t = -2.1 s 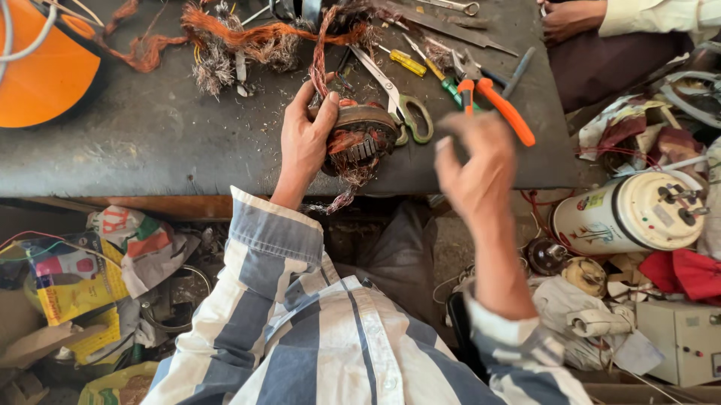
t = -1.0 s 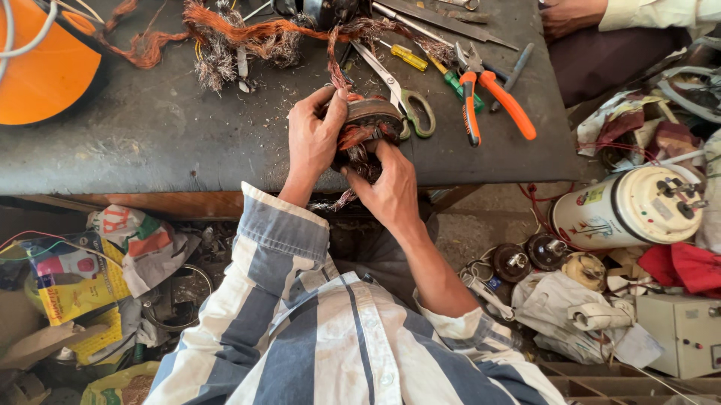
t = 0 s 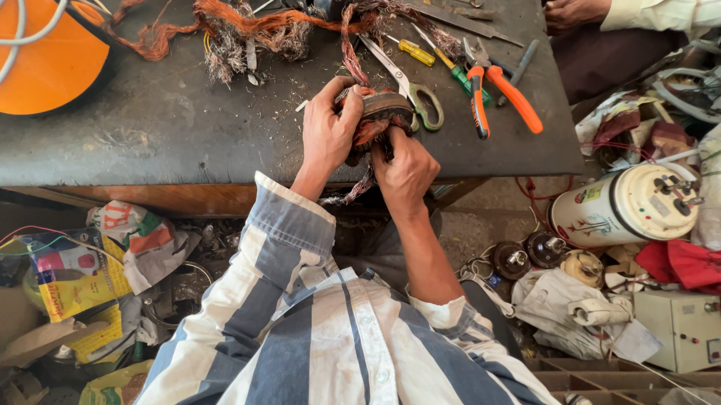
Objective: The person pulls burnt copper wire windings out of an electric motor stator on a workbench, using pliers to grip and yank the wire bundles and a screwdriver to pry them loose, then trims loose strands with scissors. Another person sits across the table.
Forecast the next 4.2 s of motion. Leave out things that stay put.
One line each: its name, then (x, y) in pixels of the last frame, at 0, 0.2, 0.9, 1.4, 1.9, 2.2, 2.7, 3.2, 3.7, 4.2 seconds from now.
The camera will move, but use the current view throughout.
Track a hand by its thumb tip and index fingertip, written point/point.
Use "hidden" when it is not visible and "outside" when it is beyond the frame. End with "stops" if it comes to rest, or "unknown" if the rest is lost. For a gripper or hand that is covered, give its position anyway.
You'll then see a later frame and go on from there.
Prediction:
motor stator with copper windings: (379, 121) (380, 121) (382, 126) (384, 122) (387, 121) (394, 118) (392, 110) (393, 114) (386, 117) (376, 120)
left hand: (357, 89)/(360, 85) (361, 88)/(362, 87) (366, 90)/(362, 105) (373, 86)/(370, 97) (375, 85)/(375, 98) (390, 78)/(376, 101) (383, 72)/(375, 89) (388, 75)/(378, 75) (374, 83)/(373, 80) (351, 73)/(355, 76)
right hand: (374, 142)/(390, 136) (379, 145)/(390, 138) (379, 163)/(398, 156) (404, 172)/(410, 172) (420, 161)/(410, 156) (434, 157)/(424, 153) (444, 159)/(444, 154) (401, 163)/(417, 152) (406, 164)/(415, 149) (416, 199)/(422, 192)

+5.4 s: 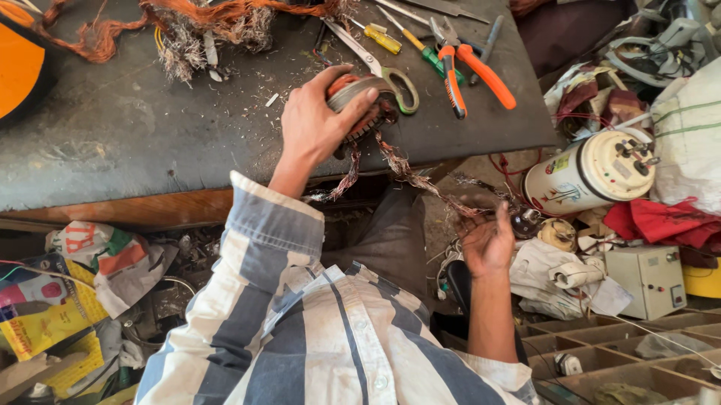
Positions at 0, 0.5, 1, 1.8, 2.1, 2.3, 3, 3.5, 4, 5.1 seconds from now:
motor stator with copper windings: (360, 108) (358, 109) (367, 105) (371, 98) (373, 98) (374, 97) (379, 99) (359, 104) stops
left hand: (373, 94)/(351, 72) (363, 99)/(350, 58) (383, 77)/(360, 57) (386, 81)/(363, 54) (387, 80)/(363, 55) (388, 79)/(360, 49) (396, 87)/(370, 48) (373, 87)/(357, 60) (352, 73)/(351, 41) (366, 58)/(360, 47)
right hand: (505, 206)/(486, 199) (468, 253)/(417, 238) (395, 161)/(408, 140) (378, 133)/(385, 127) (379, 125)/(387, 127) (380, 127)/(384, 129) (386, 136)/(386, 133) (401, 127)/(392, 119) (399, 106)/(393, 79) (373, 130)/(380, 63)

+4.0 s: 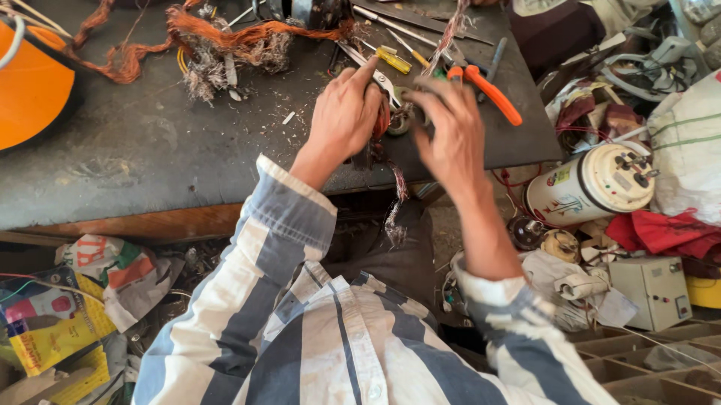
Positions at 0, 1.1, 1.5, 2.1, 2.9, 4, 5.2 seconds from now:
motor stator with copper windings: (370, 121) (372, 119) (371, 118) (371, 117) (368, 121) (369, 111) (353, 103)
orange-handled pliers: (465, 77) (465, 77) (465, 77) (472, 75) (391, 198) (370, 162) (368, 147)
left hand: (369, 91)/(368, 62) (383, 78)/(374, 66) (381, 74)/(379, 57) (384, 74)/(370, 50) (379, 76)/(364, 54) (376, 73)/(366, 58) (381, 91)/(352, 21)
right hand: (416, 122)/(411, 97) (389, 145)/(397, 82) (423, 122)/(431, 72) (483, 110)/(495, 84) (432, 254)/(399, 229) (395, 211)/(374, 182) (390, 190)/(367, 173)

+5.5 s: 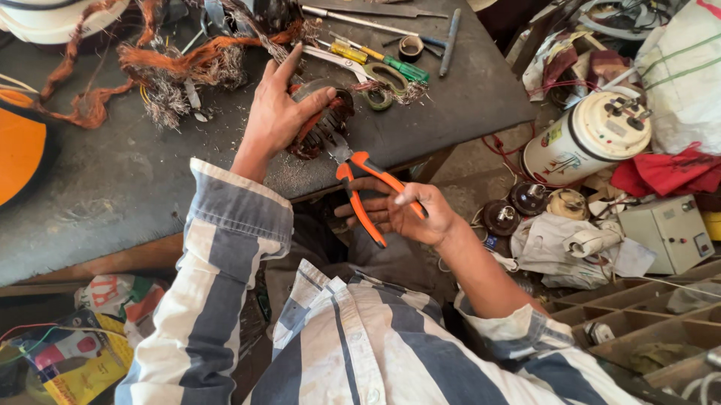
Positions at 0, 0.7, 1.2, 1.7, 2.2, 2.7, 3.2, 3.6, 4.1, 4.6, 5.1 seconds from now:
motor stator with copper windings: (319, 118) (320, 122) (321, 125) (328, 123) (340, 115) (336, 117) (334, 116) stops
orange-handled pliers: (355, 169) (351, 162) (353, 163) (360, 161) (370, 154) (371, 172) (379, 171) (375, 164) (371, 165) (364, 160) (360, 171)
left hand: (334, 97)/(296, 45) (339, 107)/(298, 47) (339, 110)/(302, 49) (348, 114)/(316, 50) (360, 108)/(330, 40) (351, 88)/(338, 65) (346, 89)/(330, 70) (344, 88)/(328, 70) (340, 87)/(326, 69) stops
right hand: (401, 198)/(351, 185) (402, 189)/(353, 186) (404, 189)/(357, 189) (409, 187)/(361, 188) (412, 190)/(378, 184) (400, 224)/(389, 193) (413, 212)/(373, 192) (422, 195)/(371, 189) (416, 199)/(368, 190) (405, 192)/(359, 183) (381, 221)/(361, 202)

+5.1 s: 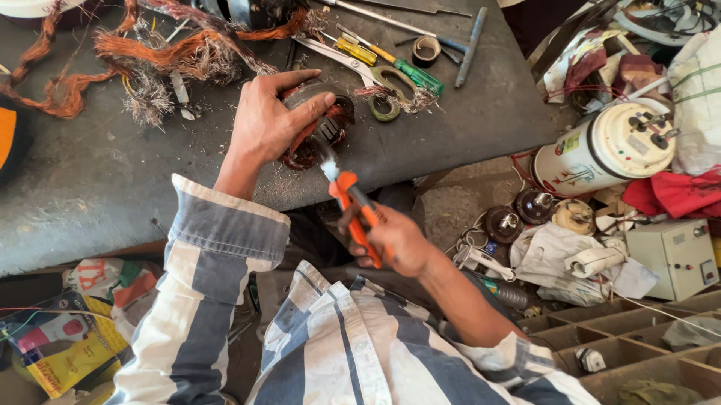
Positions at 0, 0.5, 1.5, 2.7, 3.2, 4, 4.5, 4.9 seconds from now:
motor stator with copper windings: (315, 124) (293, 126) (325, 155) (329, 163) (326, 159) (327, 156) (309, 149) (320, 152)
orange-handled pliers: (345, 188) (337, 200) (358, 209) (364, 216) (350, 206) (350, 206) (352, 217) (351, 221)
left hand: (329, 100)/(311, 73) (289, 92)/(287, 84) (345, 130)/(315, 110) (348, 153)/(326, 100) (344, 147)/(323, 101) (349, 152)/(326, 106) (322, 115)/(309, 105) (334, 134)/(316, 109)
right hand: (365, 242)/(346, 218) (349, 252)/(348, 209) (362, 236)/(364, 214) (415, 255)/(362, 237) (391, 252)/(352, 227) (389, 251)/(348, 232) (372, 261)/(356, 217) (366, 263)/(348, 224)

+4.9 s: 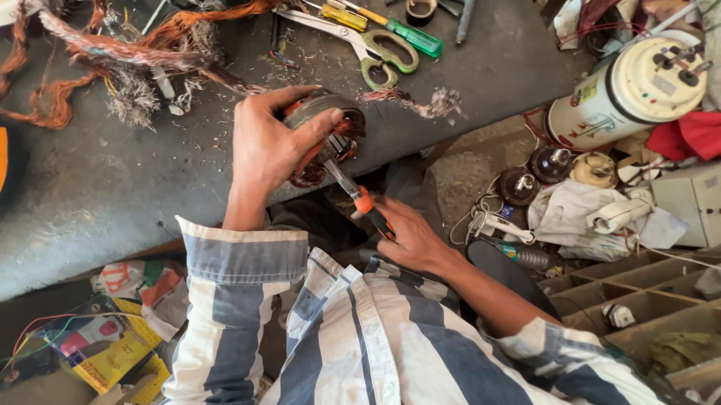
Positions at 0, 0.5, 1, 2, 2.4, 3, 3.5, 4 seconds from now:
orange-handled pliers: (363, 201) (364, 203) (357, 205) (381, 225) (389, 220) (411, 232) (492, 77) (484, 74)
left hand: (337, 114)/(315, 89) (338, 122)/(316, 92) (323, 102)/(302, 86) (341, 123)/(314, 94) (353, 122)/(322, 94) (342, 109)/(313, 113) (363, 103)/(325, 90) (370, 117)/(330, 100)
right hand: (383, 242)/(360, 205) (411, 242)/(373, 229) (369, 240)/(354, 224) (403, 278)/(386, 269) (423, 267)/(398, 255) (446, 266)/(427, 251) (487, 118)/(504, 86) (413, 144)/(420, 102)

